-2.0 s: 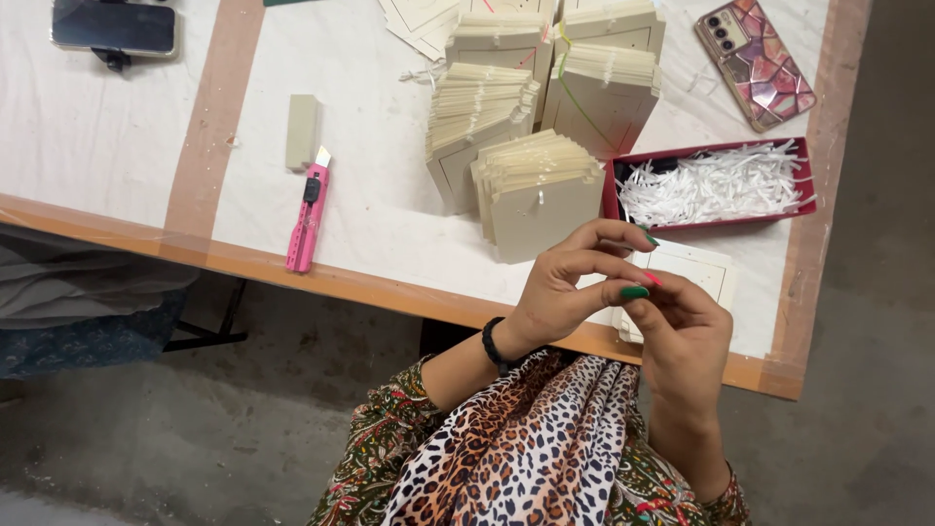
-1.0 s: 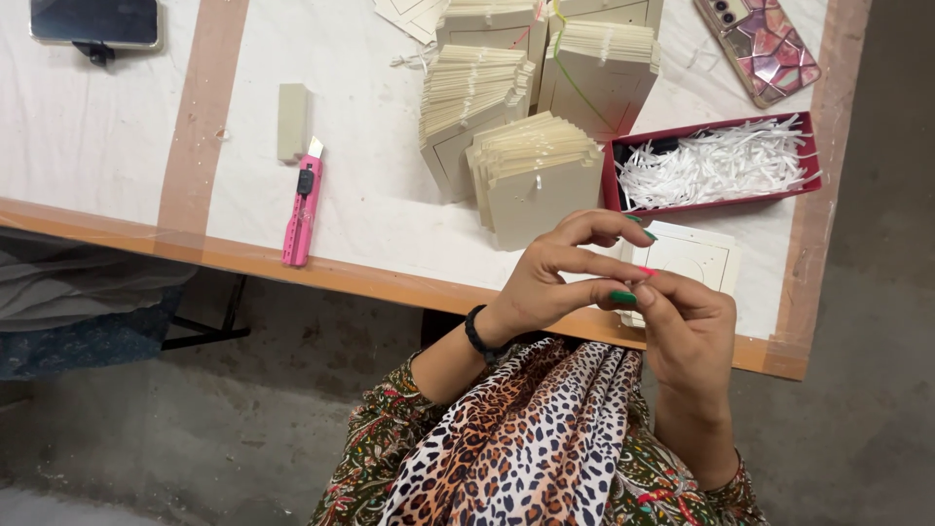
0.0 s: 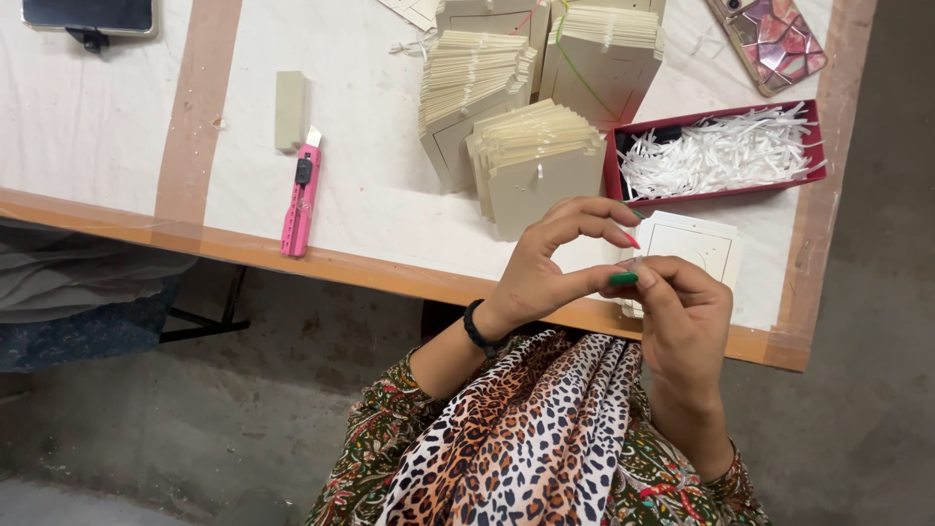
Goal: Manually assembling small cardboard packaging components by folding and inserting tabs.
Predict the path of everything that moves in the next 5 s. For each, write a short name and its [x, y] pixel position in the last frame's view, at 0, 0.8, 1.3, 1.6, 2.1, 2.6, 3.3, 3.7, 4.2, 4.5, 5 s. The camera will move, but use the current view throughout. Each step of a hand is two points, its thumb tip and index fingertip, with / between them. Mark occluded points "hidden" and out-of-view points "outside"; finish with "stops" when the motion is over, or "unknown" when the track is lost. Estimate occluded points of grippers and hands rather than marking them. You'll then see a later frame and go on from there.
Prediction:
cream die-cut card: [692, 250] [692, 250] [692, 250] [692, 250] [692, 250] [703, 271] [706, 263] [698, 262] [703, 276] [708, 272] [688, 201]
short white ribbon piece: hidden hidden [631, 259] [634, 257] [647, 259] hidden hidden hidden [714, 280] stops
left hand: [623, 275]/[626, 250] [622, 261]/[629, 254] [624, 272]/[637, 246] [626, 271]/[636, 252] [631, 260]/[631, 233] [687, 263]/[699, 210] [658, 282]/[670, 267] [664, 281]/[671, 265] [656, 287]/[685, 270] [659, 292]/[690, 278] [666, 340]/[690, 289]
right hand: [648, 272]/[629, 270] [630, 274]/[631, 257] [638, 270]/[636, 258] [641, 270]/[642, 258] [668, 262]/[670, 256] [742, 255]/[747, 252] [676, 285]/[686, 283] [683, 288]/[687, 284] [724, 291]/[717, 297] [725, 286]/[720, 290] [718, 289]/[710, 283]

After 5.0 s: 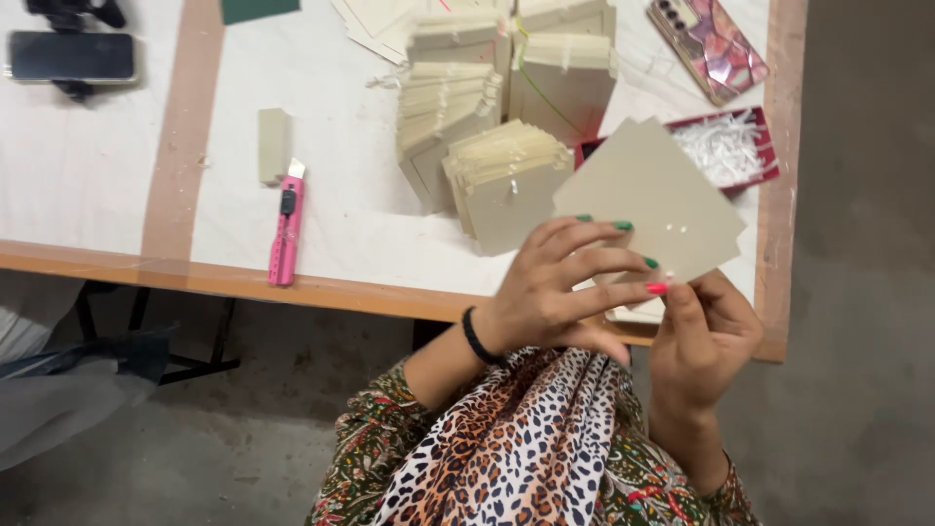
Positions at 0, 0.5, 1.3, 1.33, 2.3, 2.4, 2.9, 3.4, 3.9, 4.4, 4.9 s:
cream die-cut card: [649, 205] [612, 213] [591, 228] [587, 228] [539, 279] stops
short white ribbon piece: [671, 276] [648, 280] [612, 287] [611, 287] hidden hidden hidden hidden hidden hidden hidden
short white ribbon piece: hidden hidden hidden hidden hidden hidden [636, 152] [644, 142] [623, 188] hidden hidden
left hand: [632, 335]/[648, 284] [614, 278]/[600, 264] [600, 279]/[585, 273] [598, 279]/[583, 274] [538, 262]/[536, 238] [540, 258]/[539, 238] [546, 241]/[548, 226] [572, 225]/[576, 205] [571, 230]/[600, 221] [580, 277]/[584, 253] [586, 272]/[596, 267]
right hand: [678, 284]/[671, 279] [631, 288]/[636, 277] [606, 297]/[617, 278] [606, 296]/[617, 279] [584, 161]/[587, 146] [613, 161]/[615, 149] [637, 163]/[642, 152] [651, 149]/[656, 145] [660, 174]/[663, 171] [612, 251]/[617, 241] [604, 282]/[604, 264]

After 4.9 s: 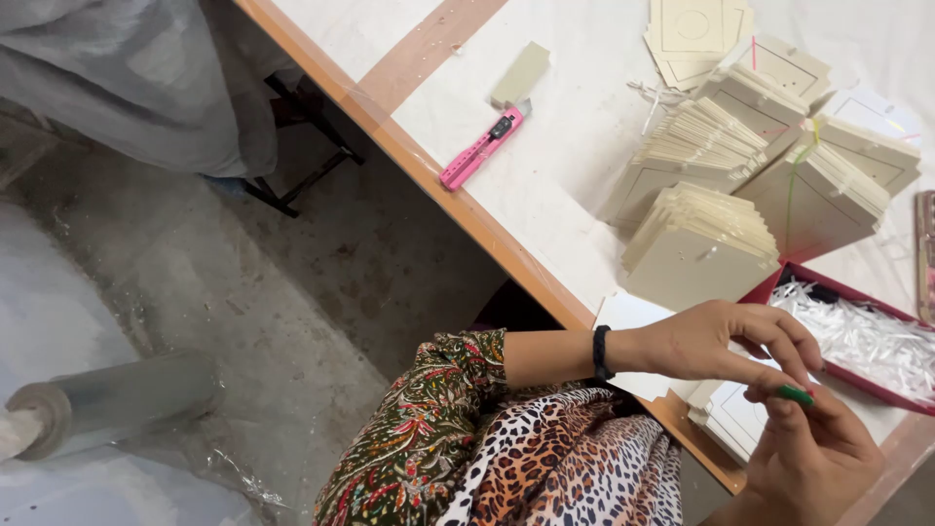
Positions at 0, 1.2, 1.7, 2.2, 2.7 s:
cream die-cut card: [638, 340] [638, 340] [638, 340] [638, 340] [680, 334]
short white ribbon piece: hidden hidden [775, 395] [822, 426] [866, 473]
left hand: [779, 386]/[788, 389] [776, 494]/[840, 459] [770, 397]/[795, 373] [647, 394]/[700, 356] [641, 328]/[681, 328]
right hand: [777, 405]/[782, 390] [795, 402]/[806, 391] [765, 406]/[776, 396] [826, 431]/[829, 438] [860, 483]/[868, 488]

